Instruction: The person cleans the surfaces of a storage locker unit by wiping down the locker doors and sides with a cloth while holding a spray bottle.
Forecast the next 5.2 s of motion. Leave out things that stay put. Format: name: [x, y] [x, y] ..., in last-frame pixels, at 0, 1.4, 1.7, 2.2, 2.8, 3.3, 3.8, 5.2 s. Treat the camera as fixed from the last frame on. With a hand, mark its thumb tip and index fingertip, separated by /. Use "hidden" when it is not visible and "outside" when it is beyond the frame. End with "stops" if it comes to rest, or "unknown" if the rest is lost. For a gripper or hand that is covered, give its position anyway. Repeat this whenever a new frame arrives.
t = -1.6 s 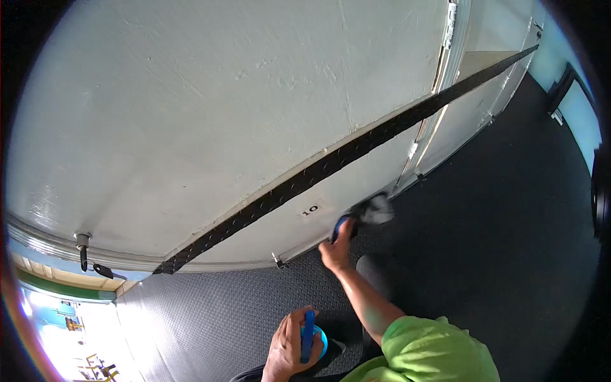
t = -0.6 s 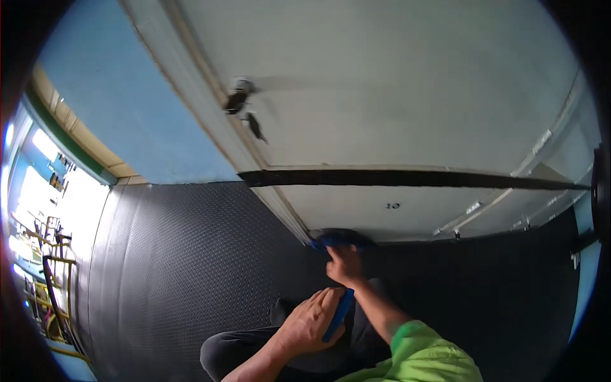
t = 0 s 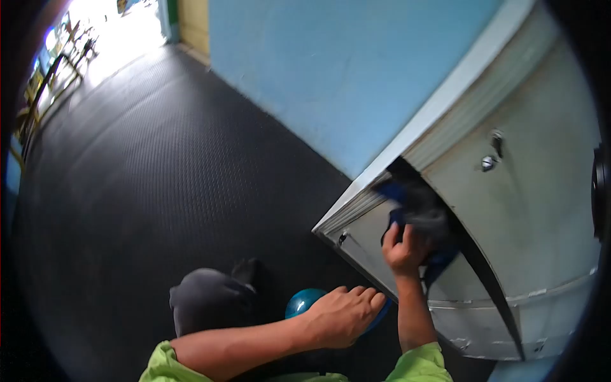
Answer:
teal spray bottle with blue trigger: [325, 308] [297, 268] [279, 237] hidden hidden hidden hidden hidden
blue and gray cleaning cloth: [418, 222] [278, 277] [326, 273] hidden hidden hidden hidden hidden
left hand: [361, 326]/[376, 299] [334, 277]/[346, 248] [304, 238]/[315, 191] unknown
right hand: [389, 232]/[398, 216] [276, 269]/[273, 265] [313, 265]/[305, 252] unknown

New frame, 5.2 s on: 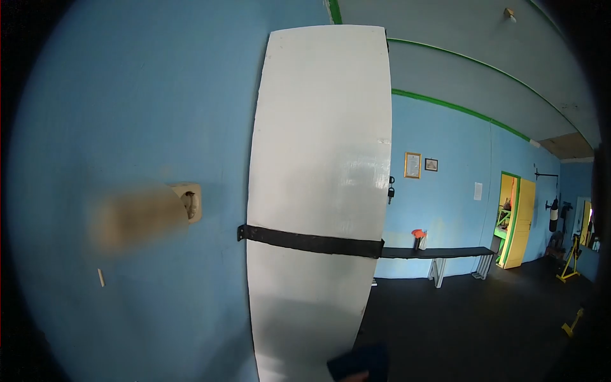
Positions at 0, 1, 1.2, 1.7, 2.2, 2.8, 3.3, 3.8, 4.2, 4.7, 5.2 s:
teal spray bottle with blue trigger: hidden [304, 143] [295, 158] [262, 236] [256, 250] [279, 270] [272, 278] [267, 280] [287, 320] [276, 327] [262, 354]
blue and gray cleaning cloth: hidden [412, 177] [385, 144] [362, 81] [282, 81] [293, 136] [338, 163] [326, 233] [317, 261] [302, 269] [331, 283]

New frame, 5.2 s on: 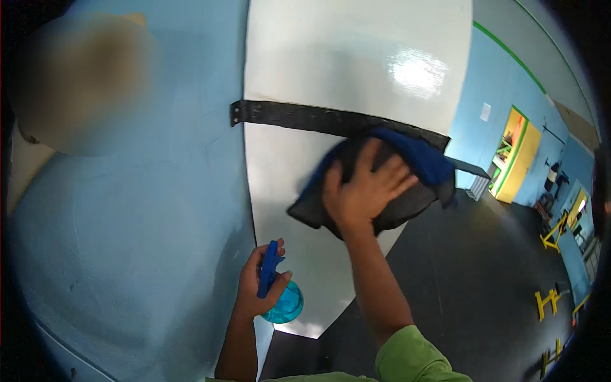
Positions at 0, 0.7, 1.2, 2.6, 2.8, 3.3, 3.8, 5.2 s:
teal spray bottle with blue trigger: [278, 288] [282, 320] [287, 332] [303, 329] [300, 334] [296, 345] stops
blue and gray cleaning cloth: [374, 181] [356, 225] [352, 268] [356, 261] [322, 275] [336, 274] [308, 314] [307, 325]
left hand: [290, 274]/[279, 246] [296, 312]/[289, 291] [305, 324]/[299, 302] [310, 328]/[300, 312] [306, 333]/[297, 321] [303, 342]/[295, 332] [303, 346]/[296, 335] [299, 347]/[294, 337]
right hand: [333, 167]/[363, 137] [324, 217]/[340, 200] [329, 269]/[332, 254] [334, 263]/[345, 252] [308, 276]/[315, 269] [327, 268]/[339, 259] [297, 308]/[294, 301] [296, 330]/[296, 324]

